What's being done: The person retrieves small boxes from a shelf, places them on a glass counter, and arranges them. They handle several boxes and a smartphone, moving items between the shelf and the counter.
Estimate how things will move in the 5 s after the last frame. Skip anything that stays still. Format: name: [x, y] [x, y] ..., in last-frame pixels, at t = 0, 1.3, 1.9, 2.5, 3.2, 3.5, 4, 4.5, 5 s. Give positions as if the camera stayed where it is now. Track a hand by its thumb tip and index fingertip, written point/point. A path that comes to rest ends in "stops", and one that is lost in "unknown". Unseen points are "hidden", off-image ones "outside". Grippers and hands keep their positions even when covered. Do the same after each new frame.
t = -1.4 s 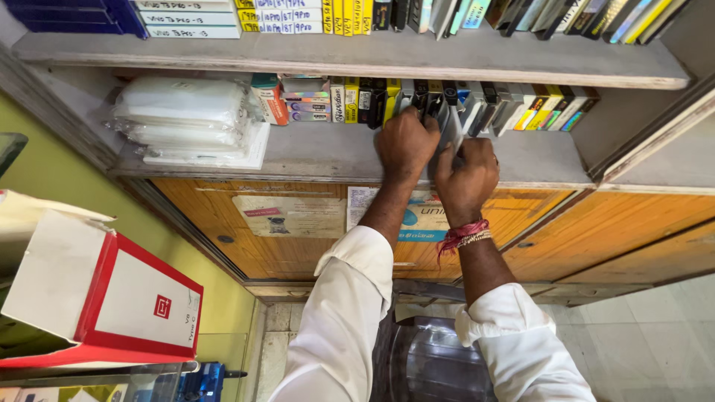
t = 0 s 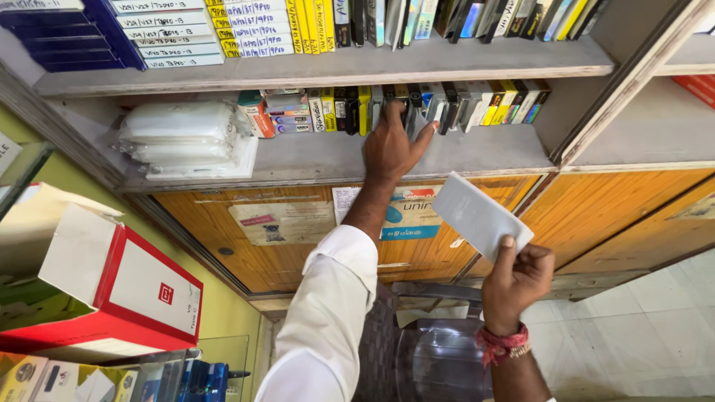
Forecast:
black screen protector with pale print: [480, 217] outside outside outside hidden hidden hidden hidden hidden
white translucent protector sleeve: [480, 217] outside outside outside outside outside outside outside outside
left hand: [436, 125]/[403, 103] outside outside outside outside outside outside outside outside
right hand: [510, 238]/[517, 251] outside outside unknown

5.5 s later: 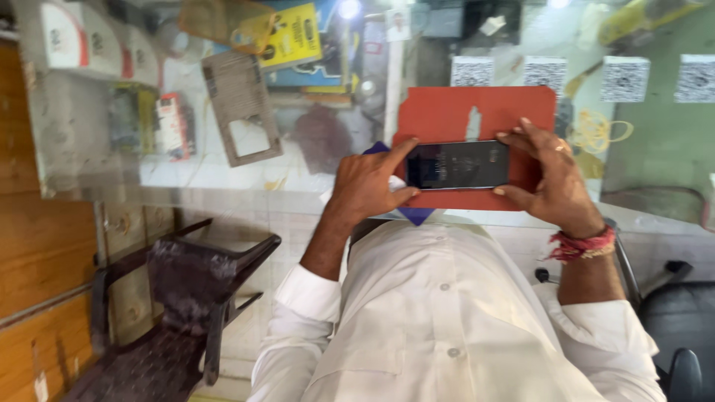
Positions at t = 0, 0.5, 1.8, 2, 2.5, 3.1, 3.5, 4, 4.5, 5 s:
black screen protector with pale print: [458, 165] [465, 164] [534, 155] [457, 200] [287, 273] [215, 395] outside outside outside outside
white translucent protector sleeve: [395, 183] [344, 162] [371, 267] [348, 255] [232, 279] outside outside outside outside outside
left hand: [415, 196]/[414, 139] [359, 149]/[347, 128] [361, 261]/[361, 255] [336, 251]/[336, 247] [225, 284]/[226, 276] [195, 398]/[197, 392] outside outside outside outside
right hand: [495, 192]/[522, 117] [502, 191]/[533, 116] [584, 166]/[609, 148] [503, 198]/[524, 185] [312, 274]/[327, 265] [220, 385]/[209, 381] outside outside outside outside

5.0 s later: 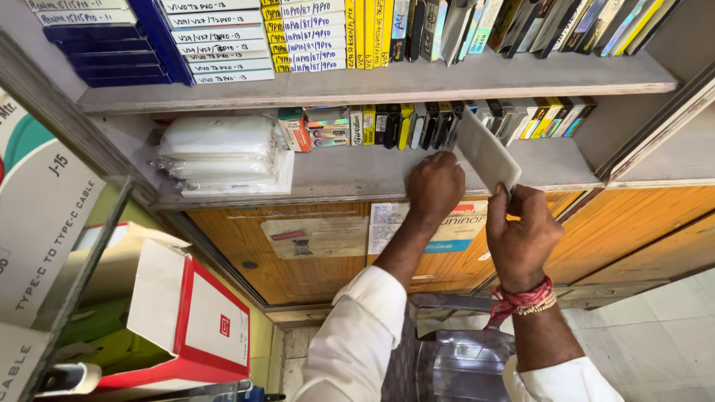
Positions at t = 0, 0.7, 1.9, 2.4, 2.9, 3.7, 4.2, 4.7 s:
black screen protector with pale print: [487, 152] [476, 157] [470, 156] [468, 148] [475, 153] [475, 158] stops
white translucent protector sleeve: [487, 152] [476, 157] [470, 156] [468, 148] [475, 153] [475, 158] stops
left hand: [455, 167]/[454, 167] [412, 162]/[418, 150] [440, 162]/[449, 146] [443, 162]/[448, 143] [446, 164]/[457, 147] [451, 161]/[456, 134] [447, 130]/[452, 115] [463, 114]/[468, 103]
right hand: [499, 186]/[512, 190] [481, 190]/[492, 198] [472, 191]/[480, 198] [473, 178]/[480, 186] [477, 185]/[483, 194] [478, 194]/[485, 199] [485, 185]/[491, 190] [483, 196]/[491, 203]

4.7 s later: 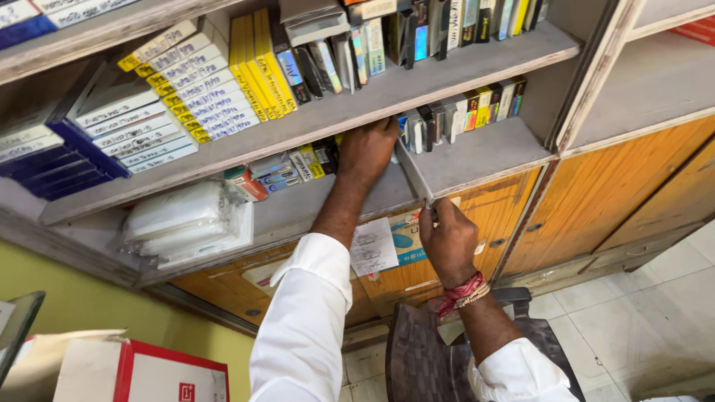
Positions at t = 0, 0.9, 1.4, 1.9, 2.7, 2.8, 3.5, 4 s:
black screen protector with pale print: [412, 172] [406, 162] [410, 162] [410, 166] [405, 166] [406, 166] [391, 151] hidden
white translucent protector sleeve: [412, 172] [406, 162] [410, 162] [410, 166] [405, 166] [406, 166] [391, 151] hidden
white paper slip: hidden [377, 166] [376, 163] [374, 165] [373, 166] [373, 167] [374, 168] [378, 188]
left hand: [389, 132]/[392, 120] [392, 126]/[392, 120] [390, 127]/[390, 116] [388, 133]/[390, 117] [384, 133]/[382, 117] [384, 133]/[382, 118] [385, 132]/[387, 119] [398, 156]/[386, 164]
right hand: [426, 206]/[434, 211] [417, 195]/[424, 202] [422, 195]/[428, 203] [421, 202]/[429, 206] [420, 199]/[429, 205] [422, 200]/[431, 206] [391, 162]/[397, 166] [413, 156]/[428, 145]

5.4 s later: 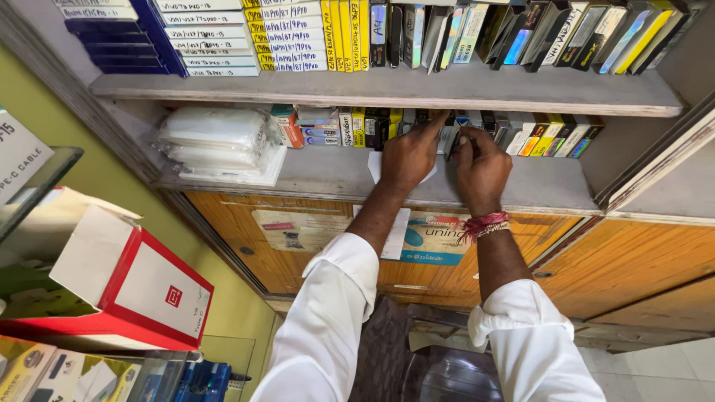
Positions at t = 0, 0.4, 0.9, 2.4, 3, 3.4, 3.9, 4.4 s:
white paper slip: [385, 168] [384, 170] [378, 167] [392, 181] stops
left hand: [436, 138]/[442, 117] [428, 141]/[436, 113] [430, 139]/[439, 121] [411, 151]/[408, 145] [413, 148]/[412, 144] [421, 152]/[414, 145] [416, 147]/[409, 144] [415, 148]/[408, 144]
right hand: [466, 139]/[464, 131] [444, 142]/[453, 119] [457, 132]/[456, 126] [431, 138]/[442, 125] [450, 134]/[447, 131] [451, 135]/[448, 131] [452, 136]/[446, 131] [432, 145]/[434, 133]

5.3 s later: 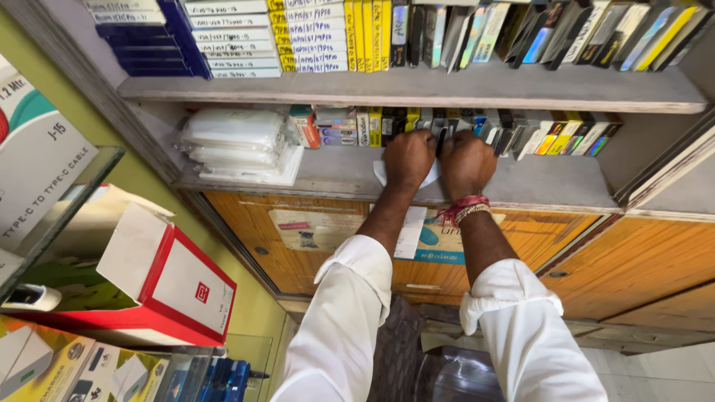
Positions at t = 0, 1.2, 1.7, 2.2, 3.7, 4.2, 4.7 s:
white paper slip: [402, 175] [405, 172] [416, 187] [410, 188] outside outside hidden
left hand: [432, 139]/[429, 140] [443, 141]/[435, 140] [436, 147]/[435, 146] [433, 148]/[431, 149] outside outside outside
right hand: [449, 137]/[453, 137] [458, 137]/[457, 137] [457, 131]/[461, 141] [445, 146]/[450, 150] outside unknown

